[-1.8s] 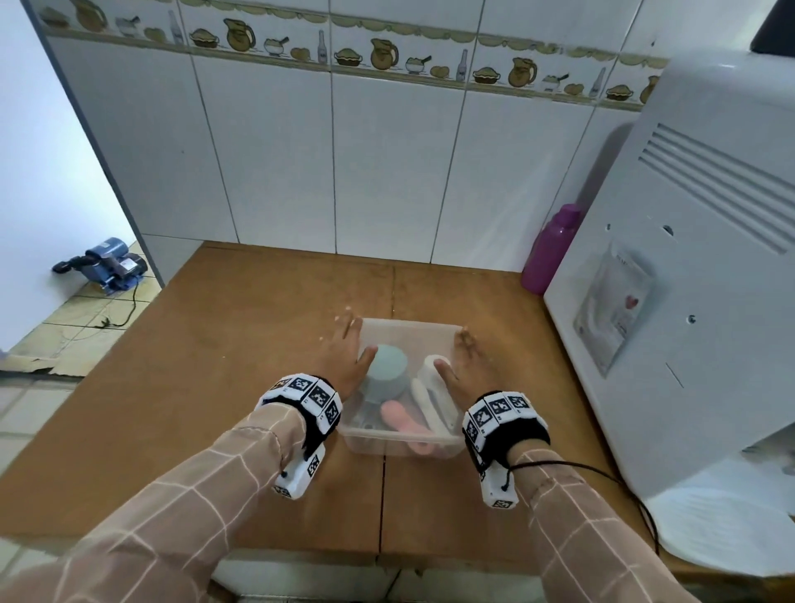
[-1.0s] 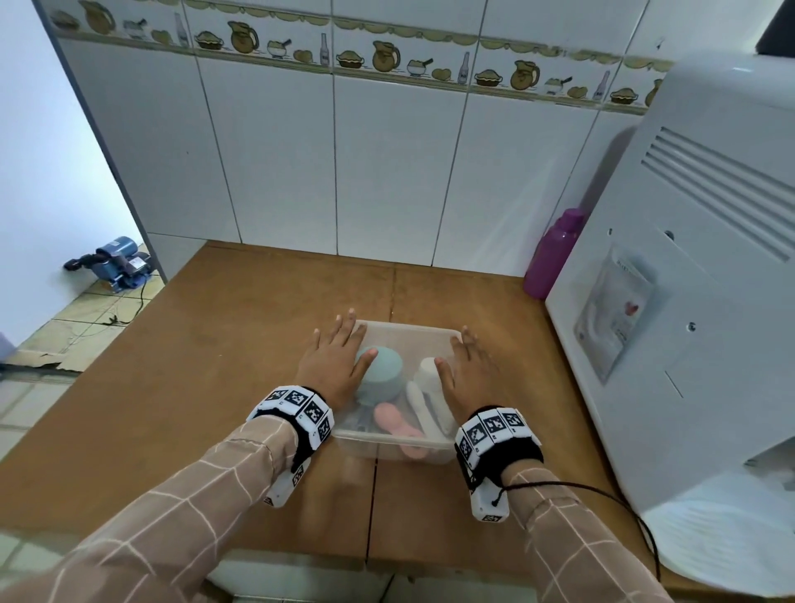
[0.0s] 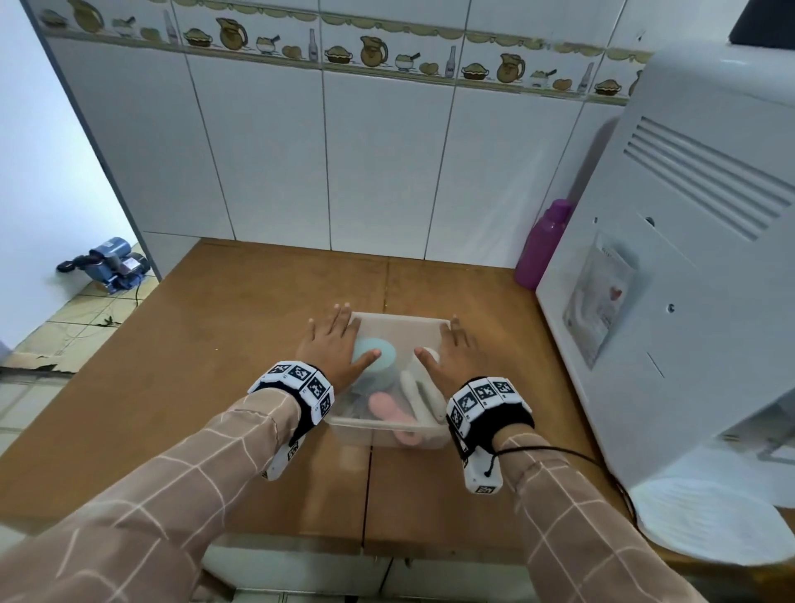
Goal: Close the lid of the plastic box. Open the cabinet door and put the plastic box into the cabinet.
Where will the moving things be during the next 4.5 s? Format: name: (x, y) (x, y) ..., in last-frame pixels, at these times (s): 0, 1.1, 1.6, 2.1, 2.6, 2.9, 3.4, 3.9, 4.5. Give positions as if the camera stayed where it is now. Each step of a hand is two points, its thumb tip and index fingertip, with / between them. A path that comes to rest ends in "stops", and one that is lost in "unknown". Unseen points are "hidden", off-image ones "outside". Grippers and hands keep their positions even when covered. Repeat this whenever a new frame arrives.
white cabinet door: (460, 581) (460, 581) (460, 581) (460, 581) (460, 581) (460, 581) (505, 582) (527, 586) (518, 597)
left hand: (377, 349)/(356, 314) (342, 358)/(334, 351) (304, 452)/(300, 440) (301, 485)/(286, 448) stops
right hand: (420, 347)/(446, 321) (446, 368)/(457, 343) (464, 421)/(470, 415) (423, 563)/(432, 581) (422, 571)/(438, 573) (414, 573)/(429, 549) (424, 574)/(428, 590) (426, 584)/(443, 573) (432, 578)/(437, 567)

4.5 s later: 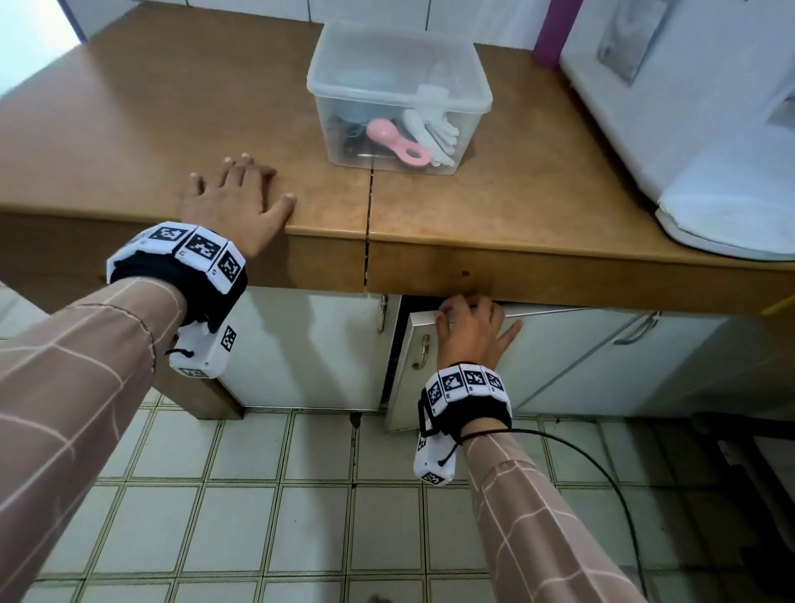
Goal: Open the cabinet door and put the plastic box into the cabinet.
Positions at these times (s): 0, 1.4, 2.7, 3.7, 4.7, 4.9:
clear plastic box with lid: (397, 97) (397, 97) (397, 97) (386, 348) (492, 365) (485, 338)
white cabinet door: (522, 361) (576, 448) (612, 417) stops
left hand: (289, 192)/(269, 167) (288, 194)/(268, 169) (334, 71)/(332, 82) (279, 397)/(277, 384) (450, 376)/(444, 362) (444, 354)/(440, 340)
right hand: (441, 314)/(446, 307) (554, 448)/(576, 459) (462, 86)/(460, 105) (503, 402)/(503, 382) (543, 398)/(543, 383) (528, 374)/(528, 366)

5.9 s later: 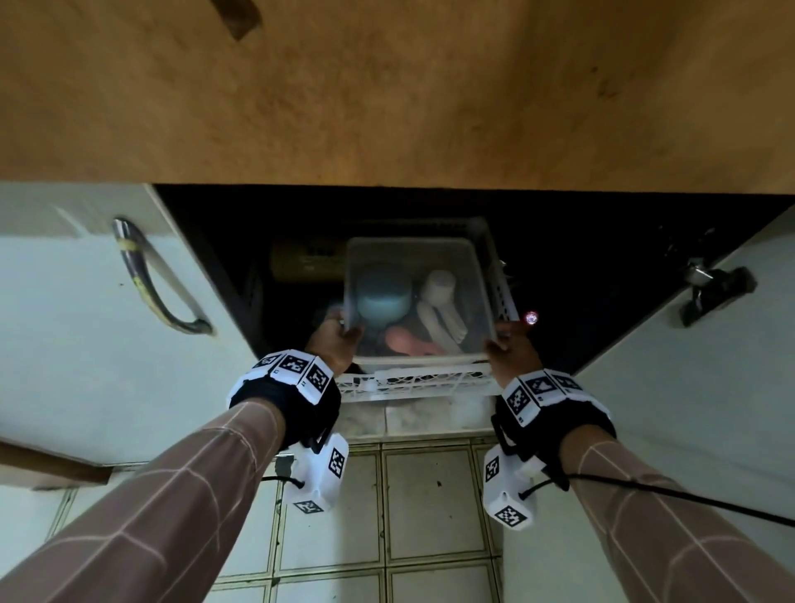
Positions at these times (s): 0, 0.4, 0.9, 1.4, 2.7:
clear plastic box with lid: (417, 300) (415, 306) (408, 335) (408, 335) hidden
white cabinet door: (683, 398) (683, 398) (683, 398) (696, 583) (429, 360)
left hand: (363, 325)/(356, 320) (355, 339)/(334, 326) (315, 307)/(340, 306) unknown
right hand: (485, 343)/(490, 330) (493, 353)/(502, 340) (776, 324)/(715, 342) unknown

